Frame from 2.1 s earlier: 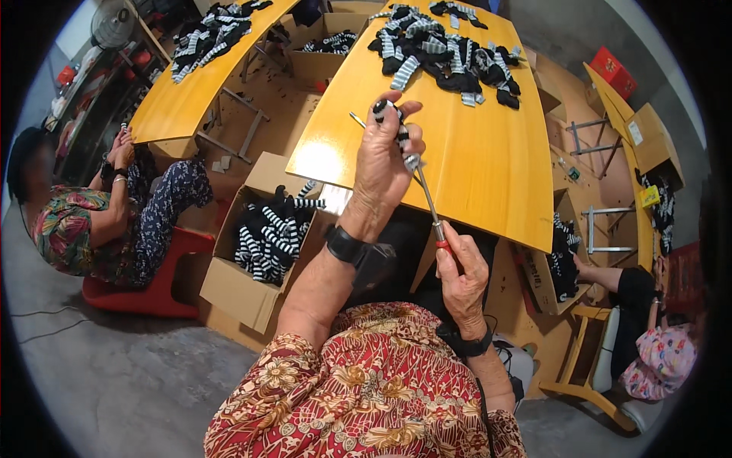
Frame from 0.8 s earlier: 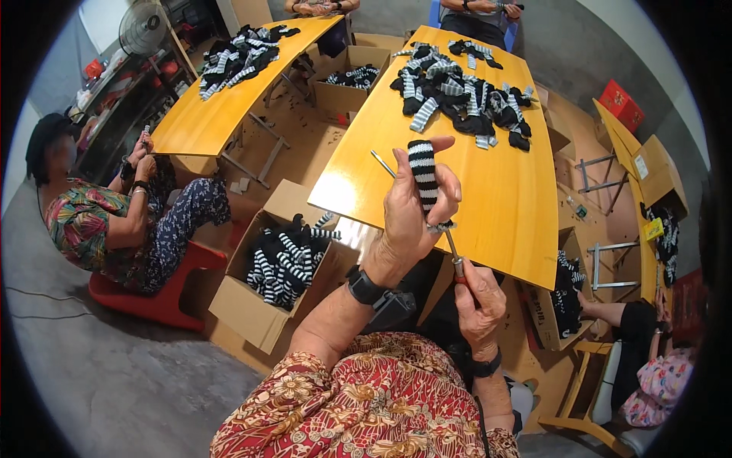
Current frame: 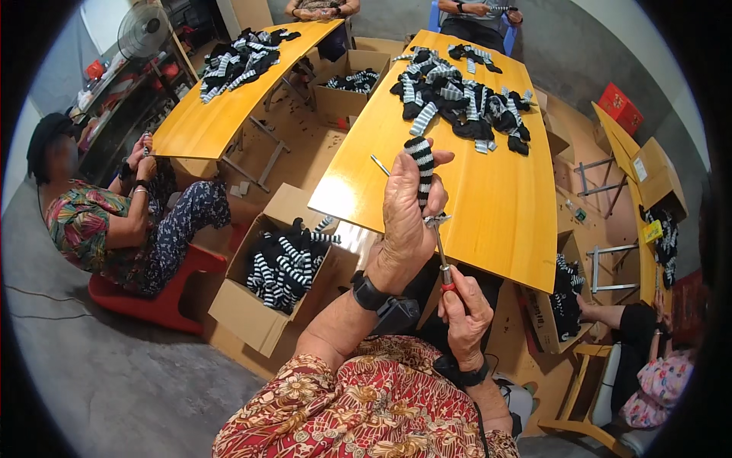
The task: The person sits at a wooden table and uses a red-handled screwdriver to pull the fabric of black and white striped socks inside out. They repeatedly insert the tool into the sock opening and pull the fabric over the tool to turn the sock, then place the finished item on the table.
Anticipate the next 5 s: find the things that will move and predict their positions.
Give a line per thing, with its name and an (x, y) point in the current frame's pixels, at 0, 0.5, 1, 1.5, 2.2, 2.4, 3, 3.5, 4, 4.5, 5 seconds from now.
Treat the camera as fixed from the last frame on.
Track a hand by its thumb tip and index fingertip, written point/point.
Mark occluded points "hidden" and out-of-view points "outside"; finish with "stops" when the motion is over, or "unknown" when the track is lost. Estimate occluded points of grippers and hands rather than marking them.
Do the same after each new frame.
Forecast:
red-handled screwdriver: (443, 259) (444, 258) (458, 249) (452, 262) (461, 276) (459, 275) (453, 271) (452, 264) (461, 271) (450, 266) (447, 265)
black and white striped sock: (423, 174) (429, 174) (450, 184) (432, 193) (451, 207) (454, 204) (433, 200) (438, 195) (451, 206) (430, 196) (421, 202)
left hand: (400, 156)/(426, 145) (427, 164)/(434, 152) (461, 196)/(452, 188) (409, 148)/(441, 150) (475, 204)/(467, 170) (479, 207)/(481, 185) (418, 151)/(439, 139) (462, 168)/(433, 125) (470, 194)/(475, 182) (417, 152)/(442, 144) (406, 157)/(428, 160)
right hand: (450, 292)/(451, 269) (451, 292)/(450, 268) (465, 282)/(464, 257) (460, 297)/(460, 272) (467, 297)/(469, 273) (462, 287)/(463, 267) (460, 301)/(463, 277) (460, 295)/(459, 271) (461, 283)/(463, 261) (458, 296)/(458, 270) (452, 285)/(454, 260)

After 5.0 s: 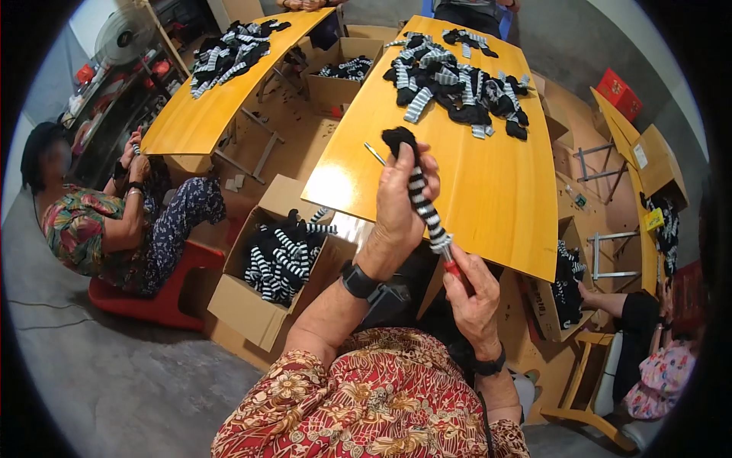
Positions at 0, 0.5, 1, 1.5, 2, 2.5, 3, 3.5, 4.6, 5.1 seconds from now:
red-handled screwdriver: (446, 254) (445, 249) (455, 261) (456, 268) (435, 262) (448, 262) (456, 268) (473, 273) (472, 291) (472, 286)
black and white striped sock: (417, 189) (422, 182) (449, 186) (431, 205) (415, 197) (423, 199) (436, 207) (445, 211) (448, 224) (456, 217)
left hand: (400, 143)/(424, 145) (405, 144)/(430, 135) (463, 184)/(476, 204) (406, 156)/(425, 153) (395, 156)/(416, 149) (393, 155)/(396, 154) (418, 165)/(421, 159) (404, 167)/(400, 124) (425, 181)/(426, 170) (435, 190)/(434, 183)
right hand: (451, 275)/(453, 249) (454, 279)/(455, 251) (457, 273)/(461, 246) (455, 280)/(459, 259) (431, 288)/(442, 250) (449, 283)/(456, 256) (459, 285)/(465, 258) (484, 282)/(479, 257) (489, 305)/(480, 278) (488, 297)/(478, 270)

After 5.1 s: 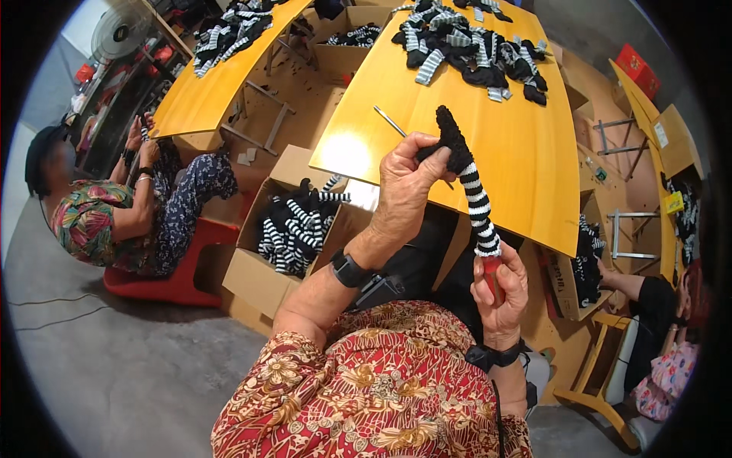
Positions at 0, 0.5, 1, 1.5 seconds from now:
red-handled screwdriver: (488, 258) (487, 263) (486, 257) (472, 253)
black and white striped sock: (470, 181) (457, 183) (458, 186) (441, 179)
left hand: (446, 151)/(446, 144) (439, 140)/(440, 137) (424, 130)/(432, 119) (411, 129)/(411, 107)
right hand: (506, 270)/(496, 239) (499, 277)/(493, 250) (485, 271)/(493, 247) (476, 279)/(483, 252)

